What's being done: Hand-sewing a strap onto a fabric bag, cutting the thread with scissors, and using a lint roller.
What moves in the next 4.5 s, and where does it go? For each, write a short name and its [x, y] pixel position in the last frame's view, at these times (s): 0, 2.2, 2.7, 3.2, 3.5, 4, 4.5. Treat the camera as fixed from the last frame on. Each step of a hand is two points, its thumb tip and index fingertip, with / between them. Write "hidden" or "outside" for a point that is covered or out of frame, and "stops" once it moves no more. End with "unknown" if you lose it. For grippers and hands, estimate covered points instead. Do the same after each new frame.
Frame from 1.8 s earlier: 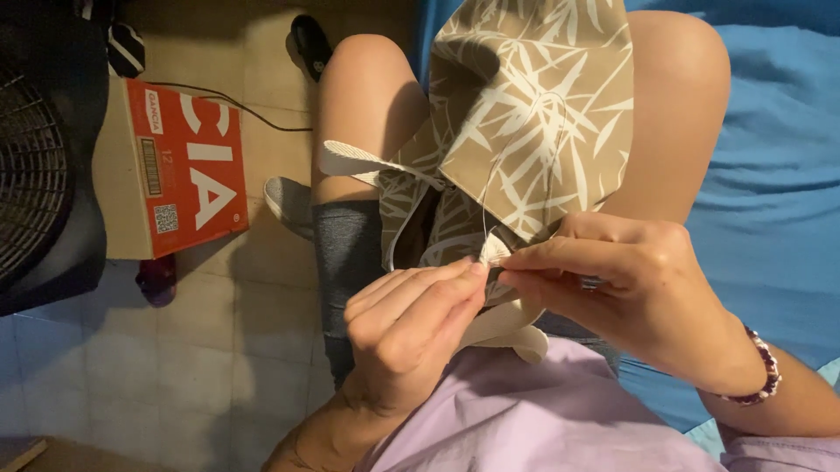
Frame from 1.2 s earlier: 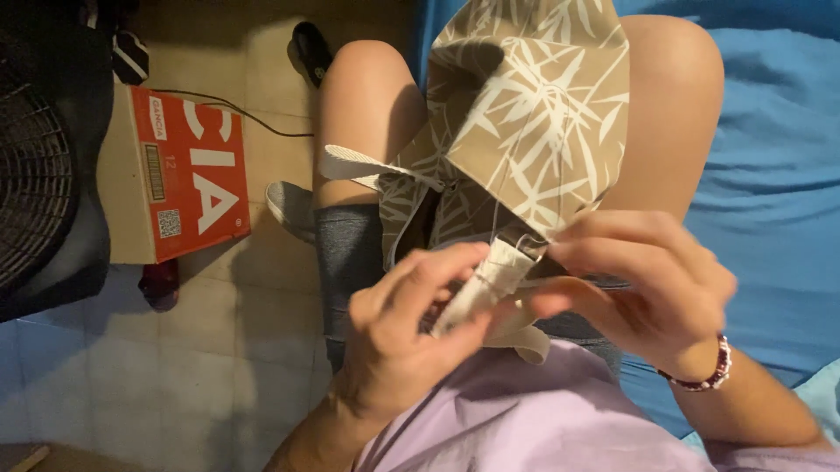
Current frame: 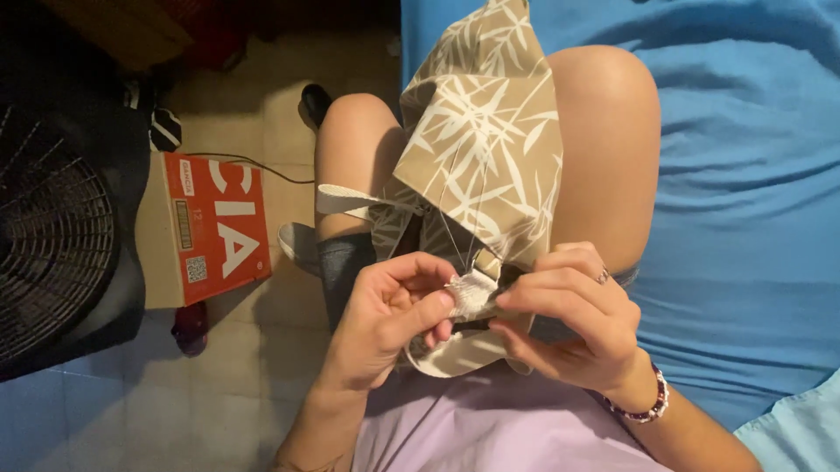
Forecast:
tan leaf-print fabric bag with white straps: [475, 184] [486, 181] [491, 166] [488, 148] stops
sewing needle with white thread: [496, 302] hidden hidden [543, 270] [538, 271] [534, 272] [532, 276]
left hand: [455, 297]/[457, 286] [493, 272]/[499, 273] [500, 270]/[502, 255] [516, 273]/[519, 272] [518, 278]/[516, 276] [515, 278]/[517, 277] [515, 278]/[524, 272]

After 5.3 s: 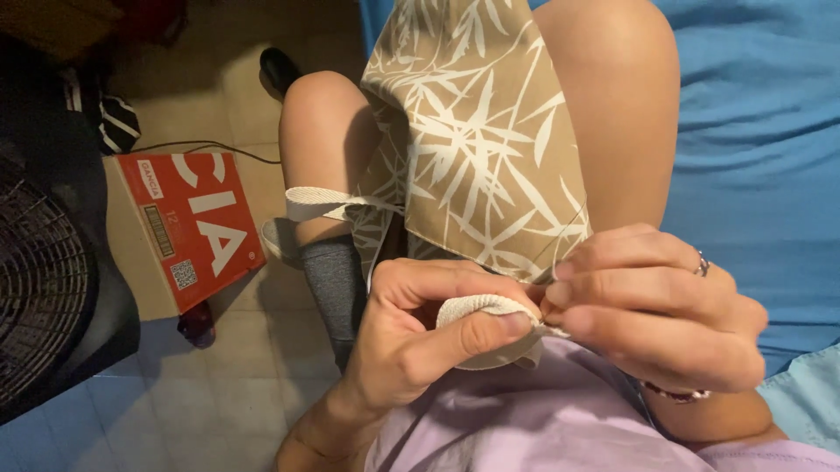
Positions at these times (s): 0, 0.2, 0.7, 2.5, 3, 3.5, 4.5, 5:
tan leaf-print fabric bag with white straps: [470, 164] [468, 169] [465, 177] [462, 192] [467, 184] [471, 191] [468, 178] [466, 178]
sewing needle with white thread: [543, 323] [543, 326] [602, 380] hidden hidden hidden [518, 298] [515, 308]
left hand: [520, 321]/[528, 312] [521, 311]/[522, 300] [489, 292]/[491, 281] [470, 296]/[480, 289] [457, 280]/[467, 279] [500, 319]/[486, 296] [498, 312]/[424, 289] [502, 315]/[428, 290]
right hand: [594, 325]/[577, 310] [541, 352]/[557, 333] [647, 420]/[712, 454] unknown

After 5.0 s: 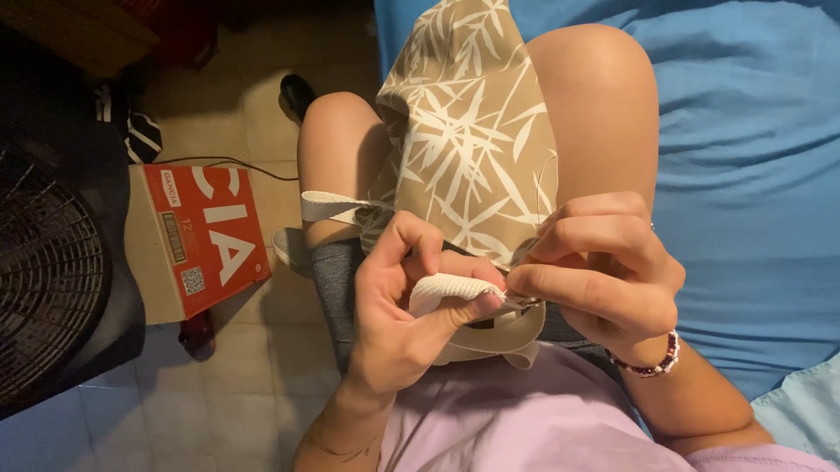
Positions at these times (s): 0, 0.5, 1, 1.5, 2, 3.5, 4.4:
left hand: [495, 295]/[429, 274] [492, 293]/[439, 273] [484, 289]/[419, 273] [486, 303]/[419, 283] [487, 303]/[424, 279] [470, 277]/[394, 276] [498, 299]/[414, 284]
right hand: [545, 275]/[516, 266] [501, 320]/[497, 311] [517, 315]/[529, 284] [516, 314]/[540, 311] [517, 310]/[536, 308] outside [556, 277]/[532, 267]

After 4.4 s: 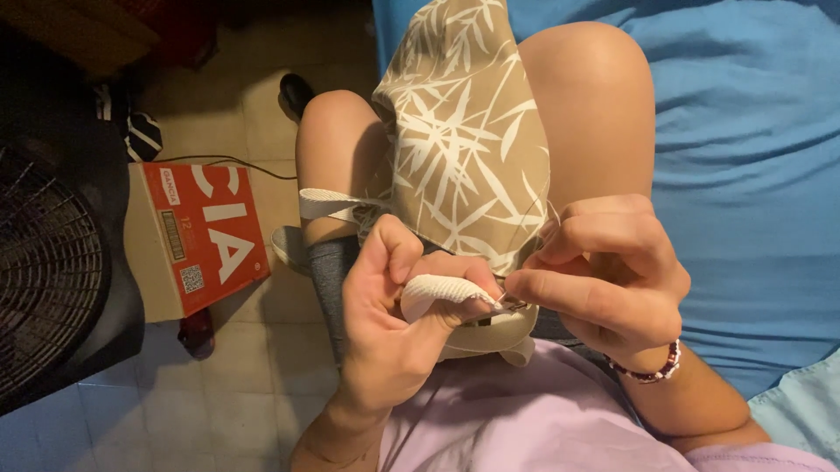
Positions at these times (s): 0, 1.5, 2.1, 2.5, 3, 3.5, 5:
tan leaf-print fabric bag with white straps: [462, 173] [464, 180] [463, 182] [464, 183] [459, 184] stops
sewing needle with white thread: [503, 296] [498, 309] [500, 314] [506, 312] [703, 339] [666, 351] hidden
left hand: [484, 297]/[403, 281] [474, 303]/[386, 300] [473, 301]/[386, 307] [467, 304]/[388, 307] [460, 289]/[373, 298] [460, 279]/[373, 296] [435, 270]/[360, 305]
right hand: [543, 276]/[520, 265] [500, 324]/[528, 311] [506, 329]/[535, 318] [510, 323]/[531, 310] [706, 350]/[752, 310] [699, 377]/[665, 354] unknown

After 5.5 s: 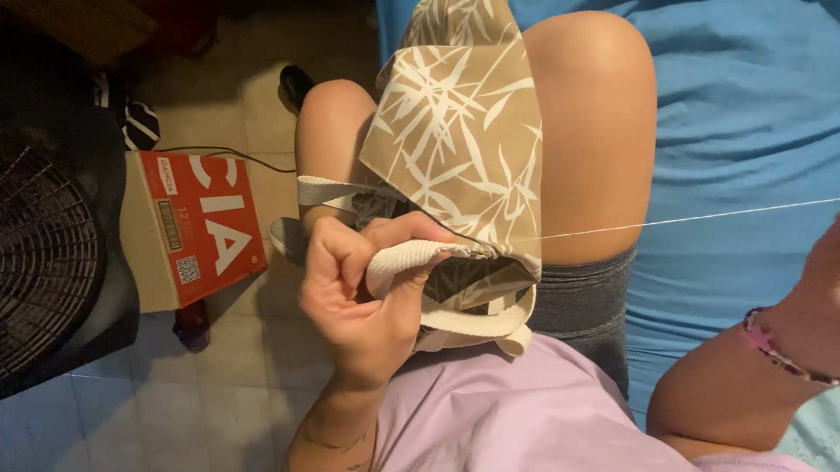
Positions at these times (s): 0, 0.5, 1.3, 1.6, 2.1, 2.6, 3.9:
sewing needle with white thread: hidden hidden [502, 255] [489, 263] [489, 267] [492, 274] [498, 278]
left hand: [432, 251]/[362, 280] [441, 268]/[418, 277] [465, 259]/[402, 267] [463, 257]/[401, 265] [469, 263]/[401, 263] [413, 259]/[391, 261] [466, 267]/[382, 268]

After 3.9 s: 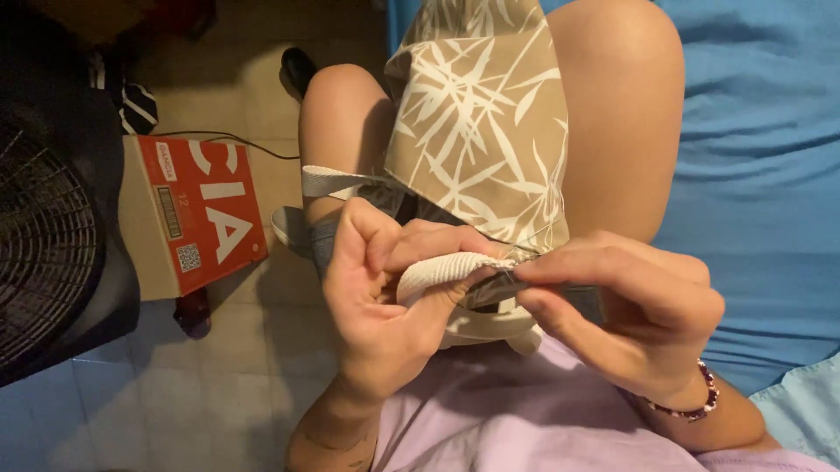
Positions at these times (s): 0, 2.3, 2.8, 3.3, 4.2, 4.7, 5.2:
sewing needle with white thread: [514, 278] hidden hidden hidden [526, 288] [541, 278] [542, 280]
left hand: [482, 268]/[392, 267] [449, 250]/[362, 274] [448, 248]/[427, 240] [491, 274]/[415, 273] [497, 294]/[409, 282] [513, 295]/[412, 268] [514, 280]/[420, 271]

